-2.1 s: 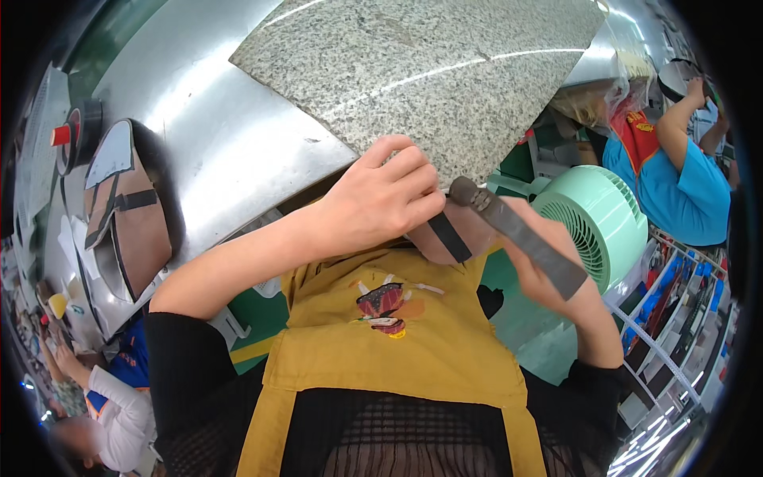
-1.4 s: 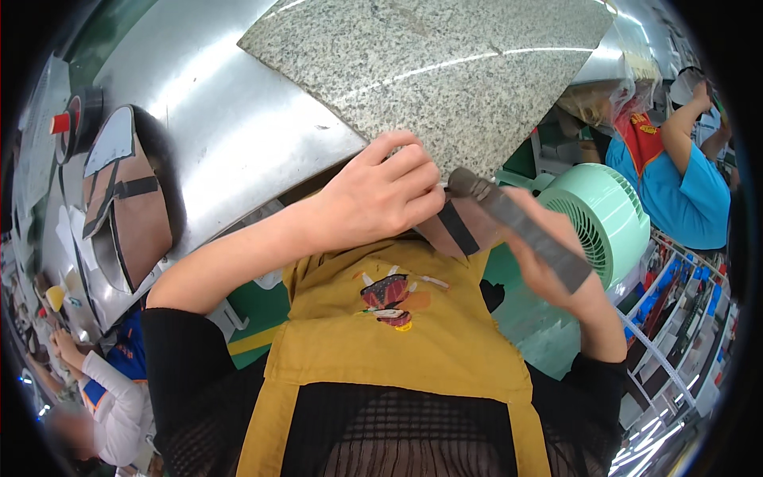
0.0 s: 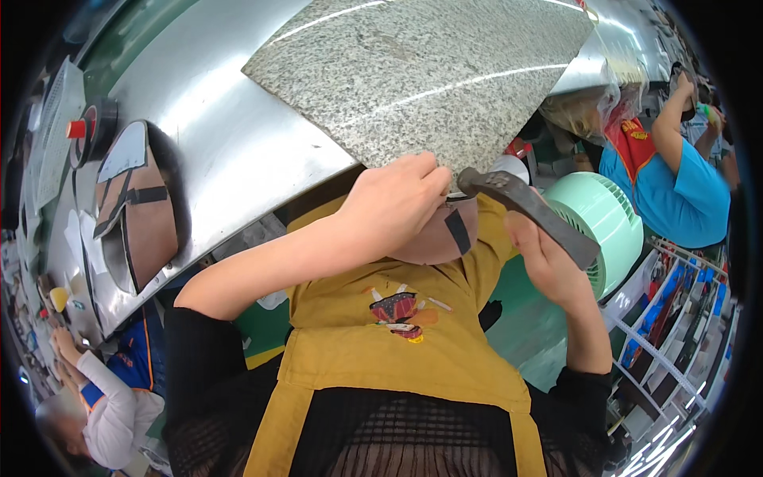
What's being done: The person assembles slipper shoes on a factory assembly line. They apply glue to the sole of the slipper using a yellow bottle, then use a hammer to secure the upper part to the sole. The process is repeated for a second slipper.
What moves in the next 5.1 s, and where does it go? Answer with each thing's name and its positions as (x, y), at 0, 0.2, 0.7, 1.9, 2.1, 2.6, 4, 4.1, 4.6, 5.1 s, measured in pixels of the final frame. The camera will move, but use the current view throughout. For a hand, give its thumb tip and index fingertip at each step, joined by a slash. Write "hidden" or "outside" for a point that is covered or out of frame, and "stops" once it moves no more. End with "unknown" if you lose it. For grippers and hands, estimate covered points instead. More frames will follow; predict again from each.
cobbler's hammer: (525, 200) (507, 217) (519, 223) (505, 222) (490, 226) (501, 216) (501, 230) (490, 236) (488, 227) (500, 201)
brown slipper upper with black straps: (434, 233) (436, 229) (435, 235) (427, 233) (423, 234) (427, 234) (413, 235) stops
left hand: (435, 197)/(432, 189) (422, 203)/(427, 194) (413, 212)/(436, 200) (398, 206)/(412, 199) (396, 210)/(411, 204) (408, 202)/(415, 197) (404, 206)/(423, 199) (402, 201)/(419, 193) (402, 198)/(410, 193) (410, 202)/(412, 192)
right hand: (511, 218)/(505, 208) (495, 230)/(486, 196) (491, 249)/(487, 204) (483, 250)/(471, 205) (481, 256)/(467, 211) (484, 240)/(476, 207) (487, 245)/(475, 210) (484, 241)/(471, 213) (479, 249)/(469, 203) (488, 221)/(478, 206)

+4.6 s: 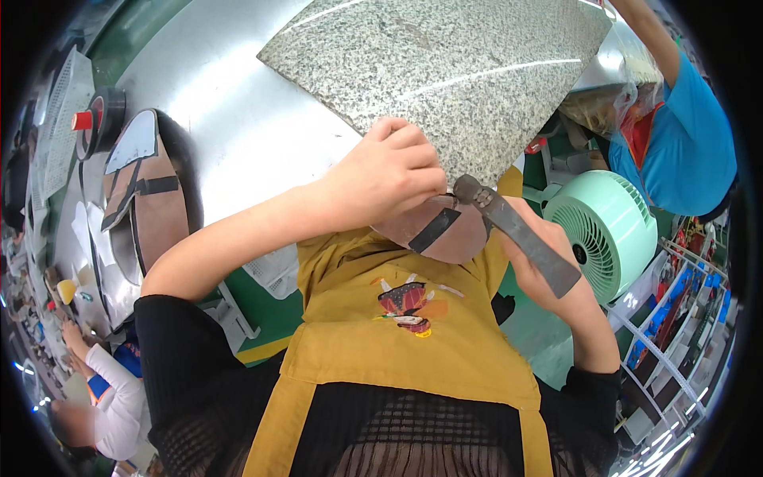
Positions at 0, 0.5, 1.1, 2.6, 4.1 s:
cobbler's hammer: (510, 224) (523, 198) (529, 218) (512, 225) (557, 173)
left hand: (423, 192)/(431, 187) (430, 196)/(434, 186) (452, 192)/(454, 187) (422, 200)/(439, 189) (455, 186)/(458, 178)
right hand: (501, 246)/(492, 199) (511, 218)/(501, 203) (524, 221)/(518, 205) (507, 238)/(492, 204) (534, 197)/(533, 182)

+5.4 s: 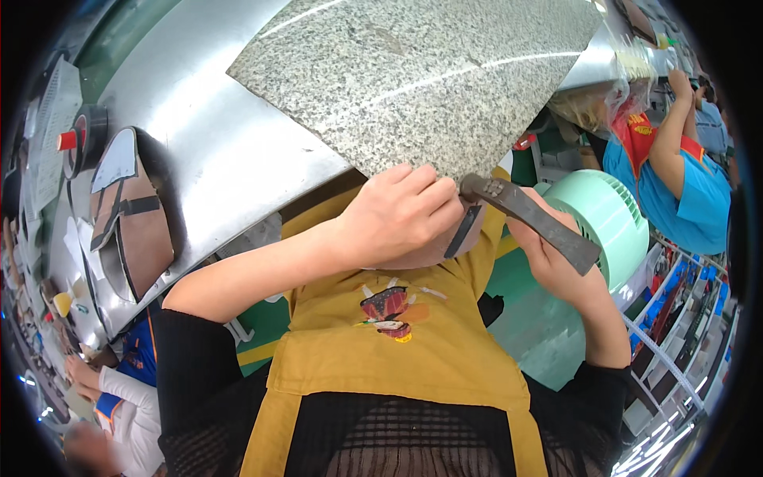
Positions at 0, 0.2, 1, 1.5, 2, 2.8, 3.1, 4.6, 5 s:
cobbler's hammer: (527, 211) (533, 208) (514, 215) (508, 224) (505, 221) (498, 224) (488, 232) (492, 245) (499, 233)
left hand: (432, 206)/(449, 195) (433, 204)/(447, 193) (422, 206)/(437, 196) (413, 211)/(429, 200) (405, 209)/(419, 203) (400, 213)/(412, 207) (402, 218)/(413, 210) (412, 215)/(422, 208) (413, 225)/(422, 215)
right hand: (517, 224)/(505, 195) (511, 234)/(502, 196) (501, 227)/(494, 200) (499, 234)/(488, 206) (495, 231)/(485, 204) (489, 241)/(474, 203) (478, 257)/(466, 213) (486, 247)/(476, 219) (486, 255)/(473, 216)

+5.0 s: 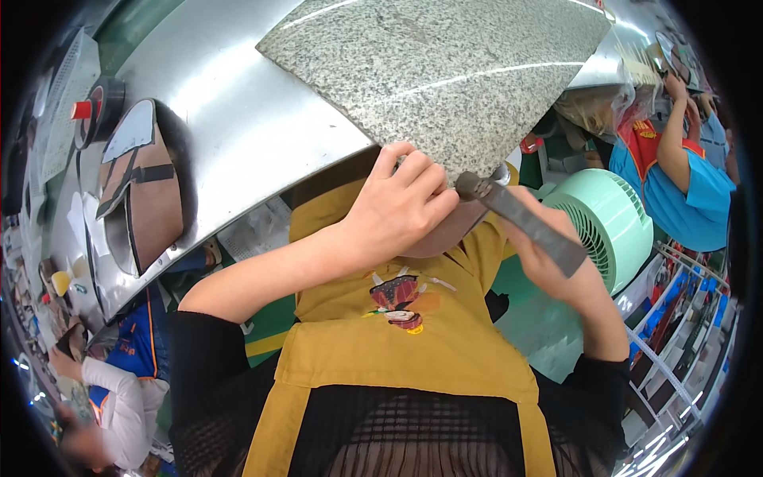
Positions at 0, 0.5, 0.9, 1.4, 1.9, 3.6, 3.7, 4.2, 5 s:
cobbler's hammer: (516, 213) (517, 206) (525, 168) (479, 90) (479, 90) (479, 90) (479, 90) (481, 87) (545, 193)
brown slipper upper with black straps: (439, 228) (436, 224) (440, 222) (421, 253) (380, 281) (436, 218) (436, 217) (448, 213) (442, 213)
left hand: (430, 207)/(440, 197) (430, 197)/(433, 194) (435, 192)/(435, 188) (420, 228)/(424, 225) (405, 260)/(397, 251) (452, 181)/(450, 173) (452, 181)/(451, 174) (452, 184)/(468, 176) (446, 192)/(469, 178)
right hand: (503, 237)/(491, 197) (507, 224)/(500, 201) (504, 179)/(499, 155) (446, 236)/(446, 211) (442, 264)/(445, 249) (487, 180)/(487, 171) (487, 180)/(487, 171) (478, 98)/(482, 70) (542, 205)/(535, 180)

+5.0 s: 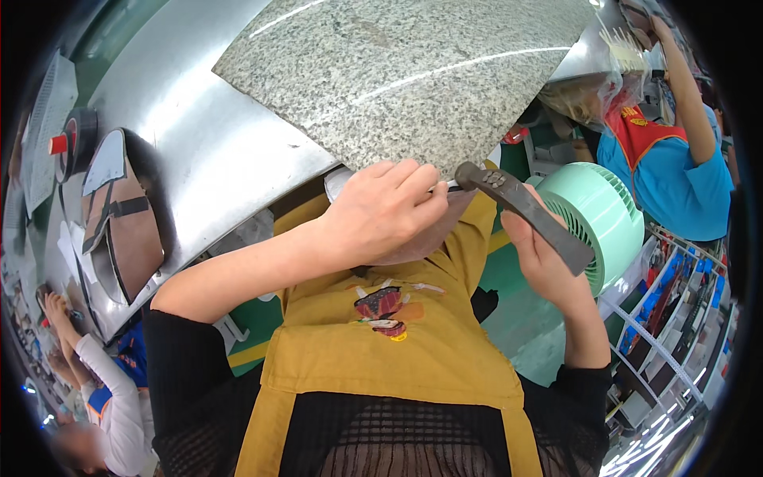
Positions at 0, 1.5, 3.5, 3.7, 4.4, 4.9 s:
cobbler's hammer: (522, 204) (491, 227) (487, 219) (467, 239) (460, 238) (494, 228)
brown slipper upper with black straps: (415, 227) (407, 231) (403, 232) (399, 233) (397, 237) (404, 243)
left hand: (418, 204)/(442, 188) (402, 196)/(416, 189) (390, 208)/(403, 201) (392, 201)/(398, 198) (389, 207)/(396, 202) (405, 201)/(411, 196)
right hand: (520, 214)/(512, 188) (482, 248)/(476, 199) (475, 238)/(459, 203) (455, 256)/(450, 205) (463, 239)/(448, 206) (481, 233)/(474, 208)

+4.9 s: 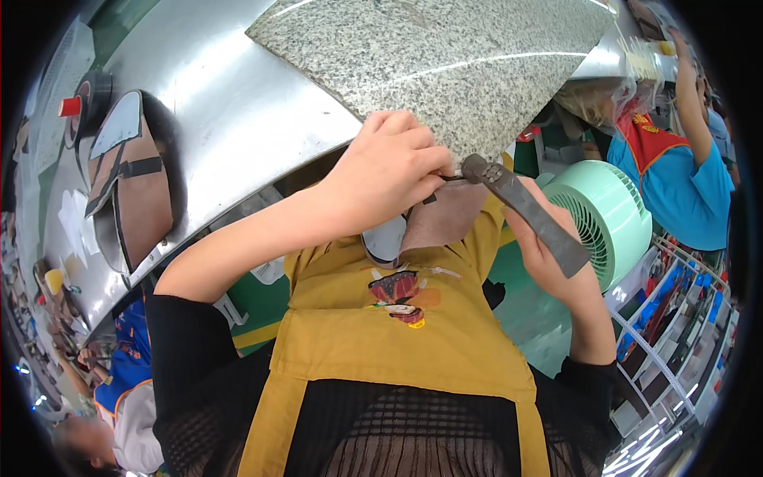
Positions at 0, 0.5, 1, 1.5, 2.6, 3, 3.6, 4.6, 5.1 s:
cobbler's hammer: (522, 204) (525, 191) (497, 216) (503, 211) (514, 185) (487, 196) (520, 131) (494, 81) hidden
brown slipper upper with black straps: (429, 218) (430, 213) (424, 217) (425, 216) (428, 212) (421, 203) (422, 212) (251, 117) (247, 6)
left hand: (431, 177)/(438, 172) (411, 190)/(433, 177) (413, 187)/(429, 177) (404, 188)/(426, 178) (406, 190)/(418, 182) (409, 246)/(423, 214) (368, 217)/(393, 203) (142, 104)/(166, 84) (144, 93)/(138, 46)
right hand: (508, 210)/(501, 186) (509, 213)/(499, 179) (494, 218)/(484, 190) (491, 215)/(476, 186) (484, 225)/(484, 187) (475, 208)/(468, 191) (501, 129)/(499, 107) (447, 19)/(417, 8) (425, 110)/(404, 72)

